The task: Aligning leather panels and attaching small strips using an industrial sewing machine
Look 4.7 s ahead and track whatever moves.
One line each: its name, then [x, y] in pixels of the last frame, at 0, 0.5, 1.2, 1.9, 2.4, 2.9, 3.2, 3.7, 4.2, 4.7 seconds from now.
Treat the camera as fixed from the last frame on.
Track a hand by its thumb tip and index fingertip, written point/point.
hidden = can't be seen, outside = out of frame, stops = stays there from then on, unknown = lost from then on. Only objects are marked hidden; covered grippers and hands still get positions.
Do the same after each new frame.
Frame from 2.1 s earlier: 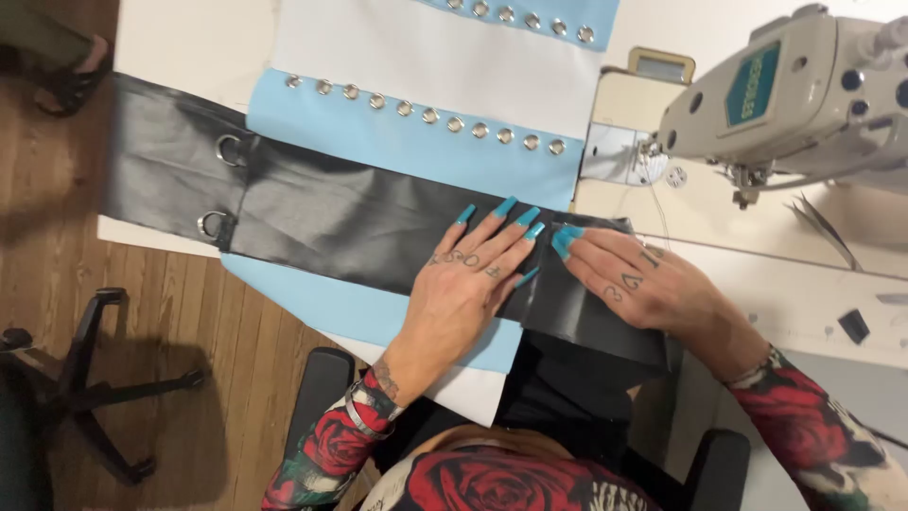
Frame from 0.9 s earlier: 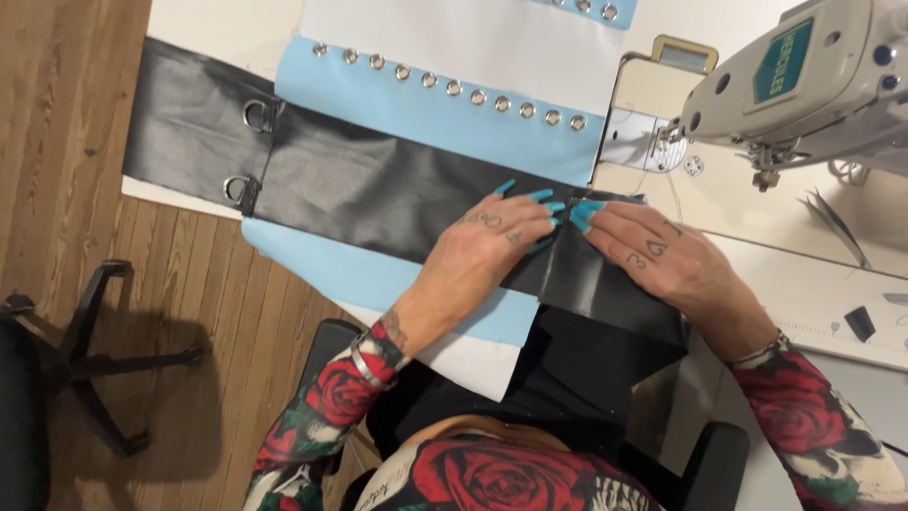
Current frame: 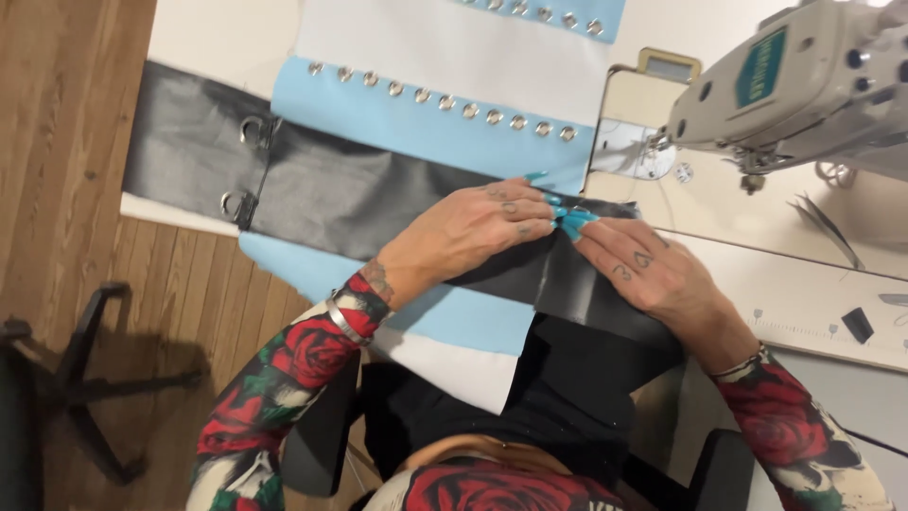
left hand: [540, 222]/[557, 223] [536, 227]/[558, 224] [535, 228]/[556, 223] [530, 224]/[544, 224] [539, 227]/[551, 222] [537, 225]/[552, 219] [539, 228]/[554, 222] [545, 230]/[557, 222] [549, 239]/[553, 226] [550, 229]/[551, 227]
right hand: [594, 252]/[581, 241] [622, 251]/[595, 229] [597, 242]/[589, 236] [586, 251]/[578, 241] [593, 241]/[584, 235] [594, 233]/[589, 234] [592, 243]/[590, 234] [590, 247]/[592, 237] [594, 251]/[592, 242] [600, 239]/[588, 239]

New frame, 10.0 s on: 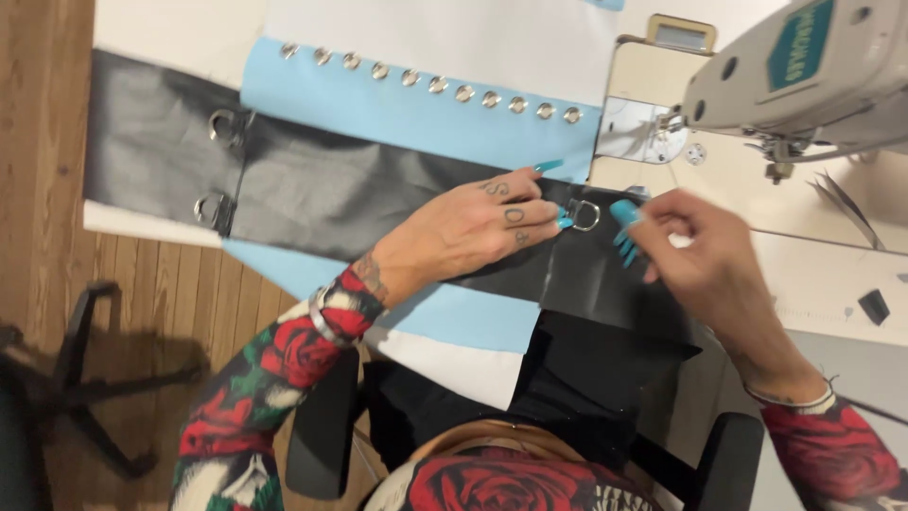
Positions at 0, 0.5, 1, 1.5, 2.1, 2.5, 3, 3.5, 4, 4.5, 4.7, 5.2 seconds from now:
black, blue and white leather panel with eyelets: [397, 199] [397, 199] [397, 199] [397, 199] [397, 199] [397, 199] [397, 199] [411, 210] [413, 214] [417, 236] [422, 231] [422, 224]
small black leather tab with metal D-ring: [582, 214] [583, 214] [584, 214] [583, 213] [569, 217] [572, 214] [576, 215] [583, 216] [591, 218] [613, 225] [615, 217] [608, 205]
left hand: [552, 229]/[559, 224] [550, 218]/[562, 219] [550, 221]/[563, 223] [550, 221]/[564, 222] [547, 226]/[557, 225] [545, 221]/[561, 219] [545, 220]/[567, 217] [539, 219]/[568, 213] [539, 230]/[570, 191] [556, 235]/[592, 188] [558, 232]/[596, 186] [558, 228]/[592, 180]
right hand: [630, 216]/[638, 228] [600, 220]/[605, 234] [604, 221]/[601, 230] [595, 218]/[597, 237] [620, 250]/[590, 237] [612, 244]/[588, 237] [613, 250]/[594, 238] [623, 251]/[600, 240] [630, 263]/[607, 242] [666, 261]/[634, 246] [671, 257]/[635, 241] [666, 251]/[629, 229]

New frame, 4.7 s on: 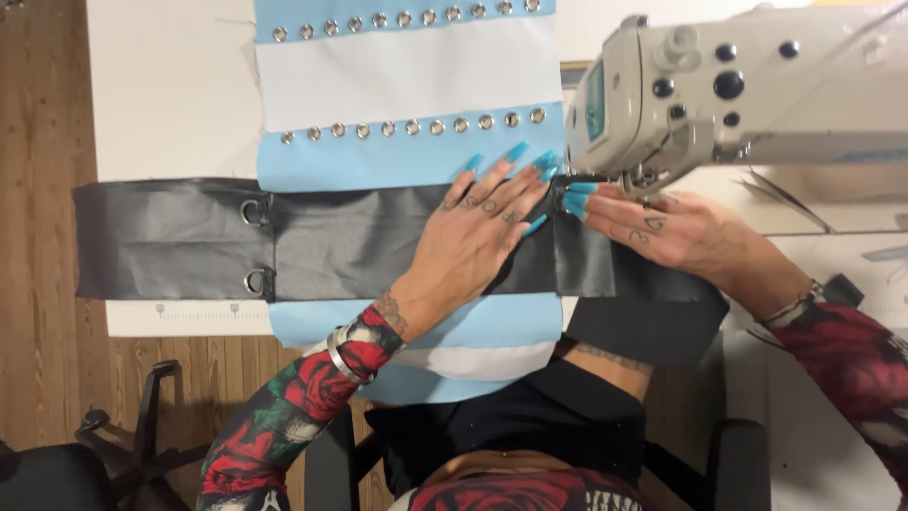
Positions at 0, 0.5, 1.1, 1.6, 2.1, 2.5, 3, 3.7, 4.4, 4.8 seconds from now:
black, blue and white leather panel with eyelets: [413, 241] [413, 237] [396, 241] [401, 244] [629, 299] [629, 299] [629, 299] [629, 299] [398, 218] [398, 209]
small black leather tab with metal D-ring: [563, 199] [565, 193] [552, 201] [562, 193] hidden hidden hidden [617, 193] [559, 185] [561, 186]
left hand: [523, 222]/[544, 179] [524, 219]/[540, 175] [523, 226]/[536, 182] [675, 363]/[627, 348] outside outside [708, 242]/[729, 232] [684, 288]/[702, 274] [518, 250]/[529, 197] [515, 253]/[527, 199]
right hand: [615, 221]/[584, 214] [622, 220]/[585, 209] [599, 217]/[568, 212] [645, 209]/[580, 208] [607, 163]/[601, 142] [658, 202]/[645, 208] [586, 173]/[570, 190] [646, 218]/[625, 202] [605, 207]/[583, 200] [614, 207]/[578, 202]

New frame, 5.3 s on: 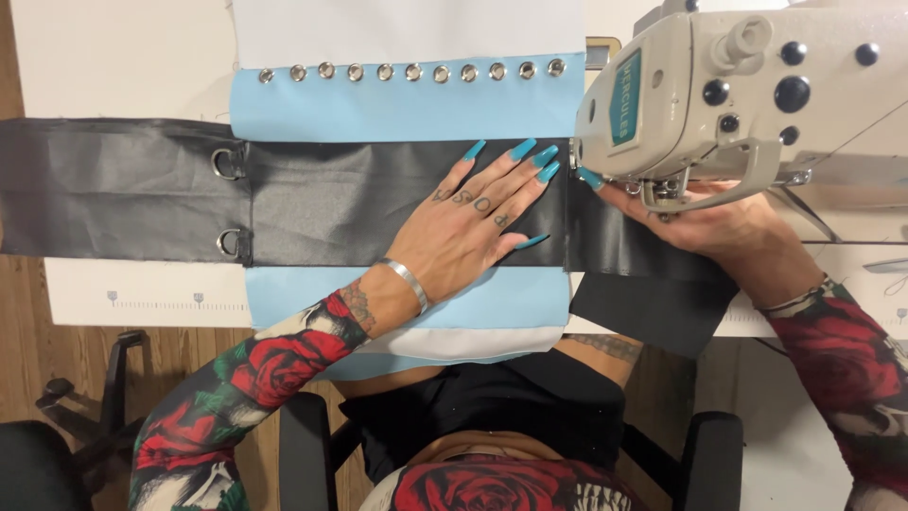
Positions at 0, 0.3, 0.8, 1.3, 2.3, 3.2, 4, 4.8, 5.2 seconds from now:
black, blue and white leather panel with eyelets: [409, 203] [400, 198] [396, 199] [390, 199] [392, 199] [398, 210] [455, 281] [397, 312] [393, 297]
small black leather tab with metal D-ring: [580, 166] [574, 166] [573, 167] [570, 166] [569, 167] [572, 163] [599, 170] [589, 176] [582, 169]
left hand: [522, 238]/[540, 181] [518, 238]/[535, 180] [519, 238]/[535, 180] [516, 237]/[532, 179] [515, 236]/[533, 178] [510, 239]/[545, 199] [559, 269]/[593, 210] [644, 306]/[620, 216] [663, 294]/[620, 197]
right hand: [638, 189]/[609, 182] [632, 181]/[599, 182] [618, 188]/[596, 180] [624, 183]/[595, 180] [642, 174]/[597, 186] [630, 185]/[602, 181] outside outside outside

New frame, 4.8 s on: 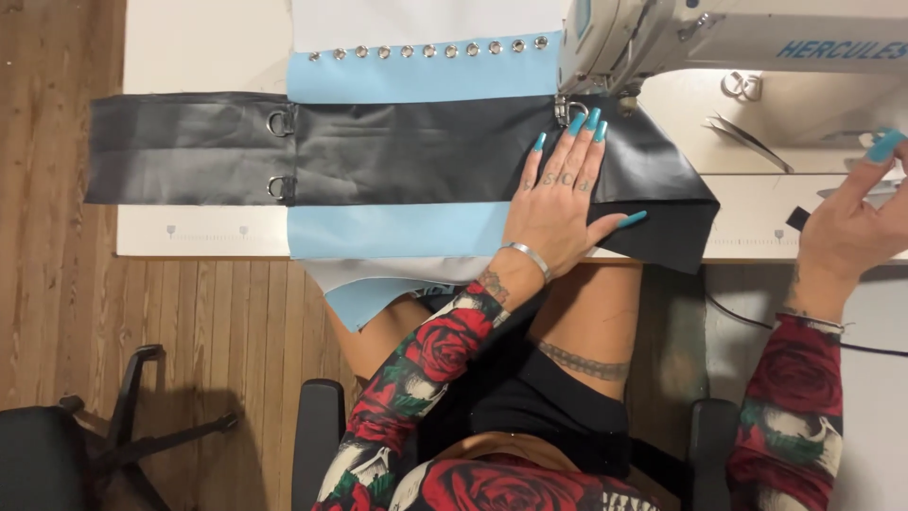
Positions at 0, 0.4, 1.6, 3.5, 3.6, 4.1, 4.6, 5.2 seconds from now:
left hand: [626, 217]/[598, 140] [640, 204]/[597, 126] [632, 184]/[606, 117] [658, 244]/[644, 163] [659, 244]/[645, 162] [652, 240]/[641, 164] [561, 181]/[544, 115] [543, 184]/[518, 122]
right hand: [890, 149]/[887, 143] [876, 161]/[866, 174] [700, 222]/[760, 180] unknown

